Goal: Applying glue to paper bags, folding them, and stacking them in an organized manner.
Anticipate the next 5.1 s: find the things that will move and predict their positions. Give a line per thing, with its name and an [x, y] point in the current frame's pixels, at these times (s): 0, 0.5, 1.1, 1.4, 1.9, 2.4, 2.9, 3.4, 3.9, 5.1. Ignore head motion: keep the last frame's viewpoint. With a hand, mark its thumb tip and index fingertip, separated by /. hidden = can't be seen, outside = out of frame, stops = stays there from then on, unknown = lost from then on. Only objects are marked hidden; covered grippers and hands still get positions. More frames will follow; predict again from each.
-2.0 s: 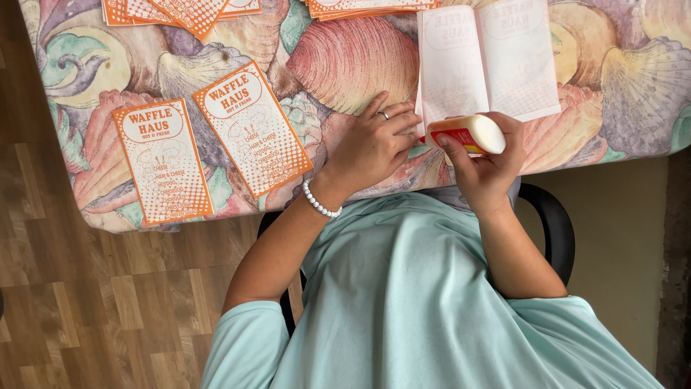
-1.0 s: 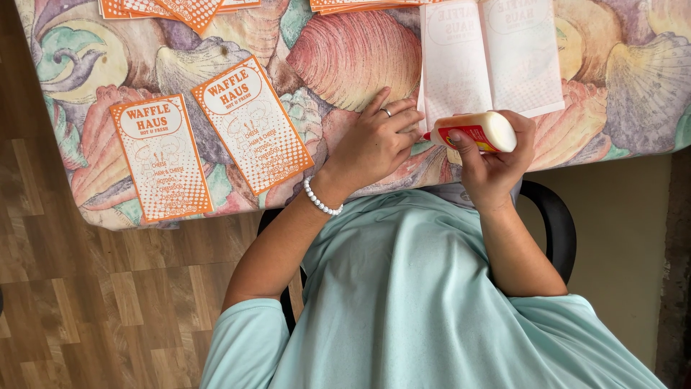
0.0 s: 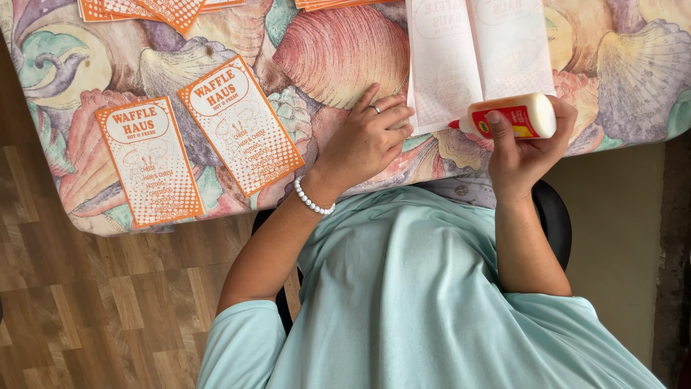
white glue bottle with red nozzle: [510, 118] [560, 109] [600, 102] [622, 99] [641, 100] [656, 99] [623, 102] [477, 96] [468, 94] [459, 64]
orange and white Waffle Haus paper bag: [480, 56] [482, 59] [482, 61] [481, 62] [481, 64] [479, 60] [485, 59] [479, 49] [475, 48] [450, 60]
left hand: [404, 138]/[409, 134] [404, 135]/[407, 134] [405, 134]/[407, 134] [405, 135]/[407, 134] [407, 133]/[406, 135] [409, 124]/[407, 101] [426, 130]/[420, 88] [423, 124]/[422, 75] [418, 132]/[412, 76] [418, 131]/[409, 71]
right hand: [496, 110]/[535, 108] [553, 97]/[589, 103] [602, 88]/[631, 97] [623, 84]/[654, 93] [648, 88]/outside [684, 87]/[661, 75] [636, 93]/[644, 83] [454, 98]/[489, 78] [444, 96]/[480, 76] [433, 65]/[471, 48]

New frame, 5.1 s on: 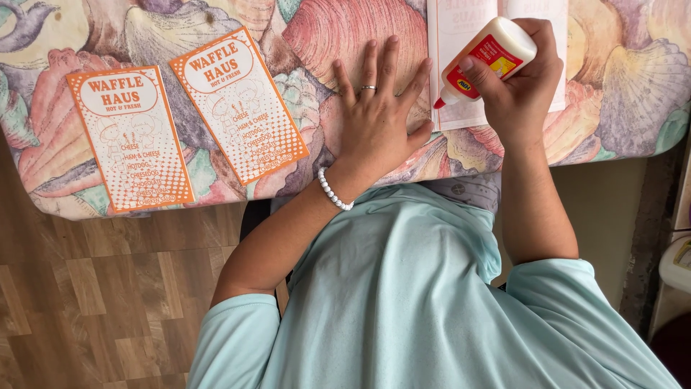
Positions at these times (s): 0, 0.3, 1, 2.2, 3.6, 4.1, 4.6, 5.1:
white glue bottle with red nozzle: [488, 59] [487, 46] [482, 16] outside outside outside outside outside
orange and white Waffle Haus paper bag: [475, 54] [472, 91] [478, 73] [476, 52] [505, 54] [510, 56] [496, 56] [483, 71]
left hand: [431, 125]/[430, 61] [431, 127]/[430, 66] [433, 129]/[428, 60] [435, 131]/[426, 61] [427, 118]/[419, 60] [464, 30]/outside [460, 11]/outside [462, 20]/outside
right hand: [461, 57]/[502, 43] [463, 42]/[502, 27] [461, 9]/outside outside outside outside outside [651, 65]/[632, 54]

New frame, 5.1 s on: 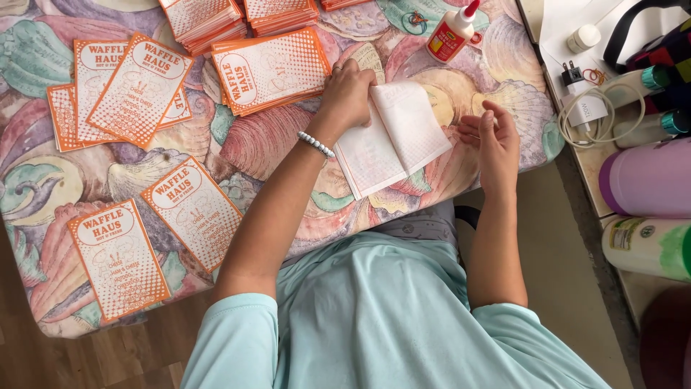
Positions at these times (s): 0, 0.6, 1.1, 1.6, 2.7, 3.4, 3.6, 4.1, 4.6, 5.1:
orange and white Waffle Haus paper bag: [391, 138] [337, 150] [331, 169] [328, 166] [330, 163] [330, 163] [330, 163] [328, 164] [329, 164] [332, 155]
left hand: [362, 109]/[372, 88] [294, 127]/[301, 124] [286, 155]/[304, 156] [360, 209]/[368, 199] [365, 213]/[373, 198] stops
right hand: [489, 110]/[481, 103] [459, 99]/[446, 89] [370, 167]/[369, 149] [371, 171]/[369, 154] [399, 179]/[377, 179] [407, 141]/[383, 141] [404, 150]/[379, 149] [370, 156]/[376, 143] [359, 157]/[366, 144] [371, 145]/[370, 139]

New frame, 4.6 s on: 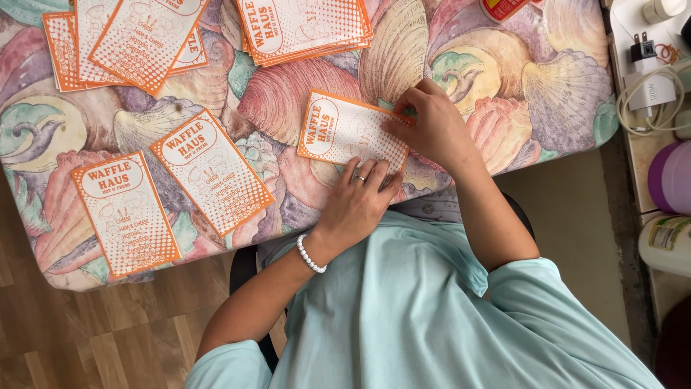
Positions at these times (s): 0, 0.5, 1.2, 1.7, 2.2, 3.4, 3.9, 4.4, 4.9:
orange and white Waffle Haus paper bag: [355, 132] [360, 122] [420, 104] [417, 131] [372, 164] [382, 150] [382, 150] [393, 145] [393, 146]
left hand: [390, 189]/[399, 175] [391, 191]/[400, 170] [350, 131]/[346, 124] [357, 152]/[358, 151] [371, 167]/[369, 162] [355, 164]/[347, 141] [354, 168]/[351, 136] [353, 168]/[349, 135] [358, 174]/[349, 134]
right hand: [390, 127]/[400, 112] [405, 115]/[404, 108] [397, 147]/[404, 129] [437, 154]/[539, 94] [381, 159]/[410, 109] [372, 145]/[365, 127] [381, 146]/[380, 124] [409, 139]/[408, 115] [414, 137]/[417, 111]

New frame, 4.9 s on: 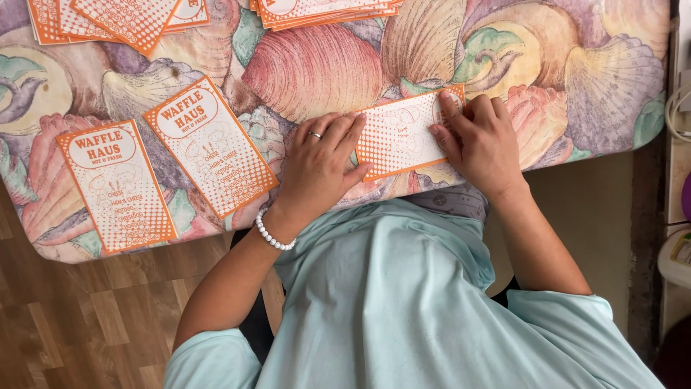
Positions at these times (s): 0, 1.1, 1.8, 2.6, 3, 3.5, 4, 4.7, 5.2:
right hand: [434, 125]/[441, 95] [437, 131]/[449, 95] [379, 144]/[376, 112] [379, 145]/[377, 110] [379, 146]/[379, 111] [423, 133]/[425, 98] [454, 121]/[456, 90] [395, 153]/[387, 109] [447, 113]/[452, 80]

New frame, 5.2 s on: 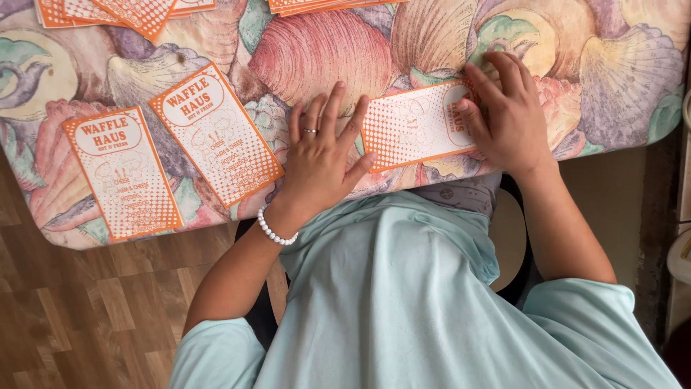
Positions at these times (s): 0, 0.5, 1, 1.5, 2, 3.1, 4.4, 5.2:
white glue bottle with red nozzle: hidden outside outside outside outside outside outside [514, 64]
orange and white Waffle Haus paper bag: [419, 125] [420, 126] [418, 124] [419, 124] [418, 111] outside outside outside
orange and white Waffle Haus paper bag: [216, 134] [216, 134] [216, 134] [216, 134] [216, 134] [225, 141] [440, 81] [450, 96]
left hand: [375, 152]/[363, 96] [378, 134]/[356, 104] [393, 191]/[386, 165] [375, 163]/[373, 165] [377, 151]/[375, 152] [221, 125]/[178, 69] [341, 48]/[365, 43] [410, 171]/[411, 158]
right hand: [458, 103]/[464, 69] [440, 105]/[459, 79] [469, 104]/[473, 85] [483, 134]/[491, 104] [508, 113]/[524, 67] outside [514, 52]/[530, 13] [496, 73]/[530, 39]

